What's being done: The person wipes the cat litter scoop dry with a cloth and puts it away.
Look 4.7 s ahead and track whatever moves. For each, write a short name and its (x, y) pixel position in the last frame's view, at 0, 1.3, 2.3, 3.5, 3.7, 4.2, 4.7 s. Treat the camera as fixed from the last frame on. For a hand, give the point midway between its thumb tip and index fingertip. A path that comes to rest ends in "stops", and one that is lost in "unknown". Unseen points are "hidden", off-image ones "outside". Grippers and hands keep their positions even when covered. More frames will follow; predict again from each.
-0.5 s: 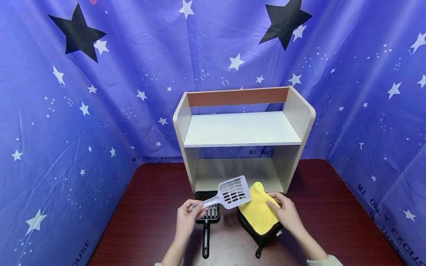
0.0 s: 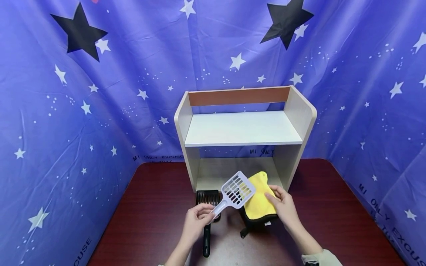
light purple litter scoop: (235, 193) (228, 189) (224, 186) (231, 192) (230, 190) (226, 188) (224, 185)
yellow cloth with dark backing: (259, 200) (245, 205) (242, 210) (250, 191) (249, 194) (246, 201) (242, 206)
left hand: (218, 213) (228, 217) (228, 215) (232, 222) (231, 221) (230, 217) (229, 215)
right hand: (269, 191) (253, 204) (249, 205) (259, 192) (257, 195) (253, 202) (249, 207)

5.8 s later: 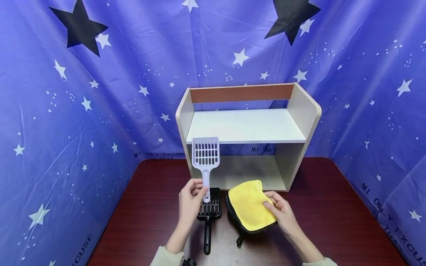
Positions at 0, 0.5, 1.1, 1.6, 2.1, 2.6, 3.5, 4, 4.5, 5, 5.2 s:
light purple litter scoop: (206, 159) (202, 149) (200, 141) (201, 132) (199, 127) (202, 125) stops
left hand: (209, 186) (206, 177) (204, 166) (201, 152) (199, 141) (203, 140) (200, 169) (195, 199) (199, 220) (209, 229) (211, 230)

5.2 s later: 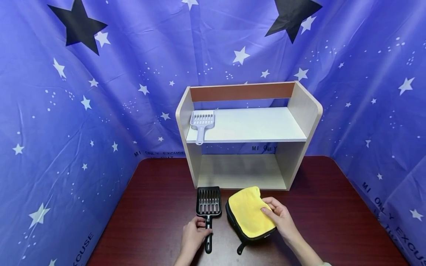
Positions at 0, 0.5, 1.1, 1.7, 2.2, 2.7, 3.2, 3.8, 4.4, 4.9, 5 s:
black litter scoop: (209, 208) (211, 208) (212, 202) (225, 201) (229, 204) (235, 204) stops
yellow cloth with dark backing: (251, 213) (252, 212) (254, 215) (246, 212) (243, 206) (247, 209) (248, 209) (249, 206) (253, 203) stops
left hand: (211, 228) (207, 223) (204, 216) (210, 215) (218, 215) (227, 217) (227, 218) (223, 218) stops
right hand: (264, 208) (265, 207) (261, 206) (249, 206) (251, 194) (250, 194) (256, 192) (260, 190) (265, 189) stops

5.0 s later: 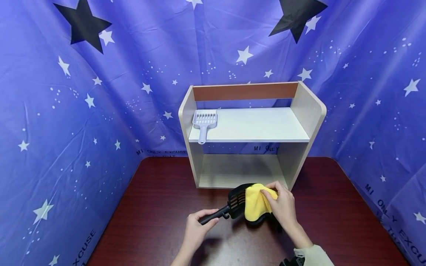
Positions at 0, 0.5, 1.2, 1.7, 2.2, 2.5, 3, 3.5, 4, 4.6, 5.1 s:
yellow cloth with dark backing: (258, 203) (249, 208) (250, 209) (253, 206) (259, 205) (259, 204) (252, 208) (251, 210) (255, 206) (266, 200) (273, 190)
left hand: (222, 217) (227, 216) (228, 218) (226, 217) (225, 218) (225, 218) (229, 218) (231, 218) (228, 219) (223, 219) (219, 222)
right hand: (267, 191) (257, 196) (259, 194) (264, 192) (270, 191) (269, 191) (260, 196) (257, 197) (266, 192) (278, 189) (286, 185)

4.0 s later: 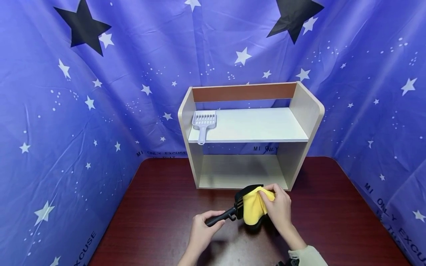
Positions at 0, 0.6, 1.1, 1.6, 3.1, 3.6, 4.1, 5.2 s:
yellow cloth with dark backing: (255, 206) (265, 200) (273, 190) (252, 195) (260, 201) (255, 198) (243, 203) (256, 200)
left hand: (228, 219) (223, 219) (219, 222) (222, 221) (214, 217) (218, 220) (221, 221) (214, 216)
right hand: (265, 192) (277, 188) (286, 185) (261, 196) (267, 196) (261, 194) (249, 202) (258, 198)

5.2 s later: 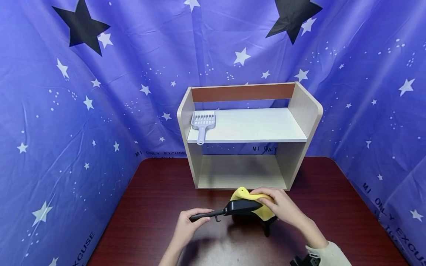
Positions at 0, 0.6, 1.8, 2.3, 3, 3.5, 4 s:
black litter scoop: (237, 208) (230, 202) (239, 211) (239, 211) (234, 205) (230, 200) (227, 198)
yellow cloth with dark backing: (255, 199) (261, 206) (244, 198) (244, 199) (257, 200) (260, 204) (260, 204)
left hand: (213, 216) (207, 212) (218, 218) (218, 218) (211, 213) (207, 210) (205, 209)

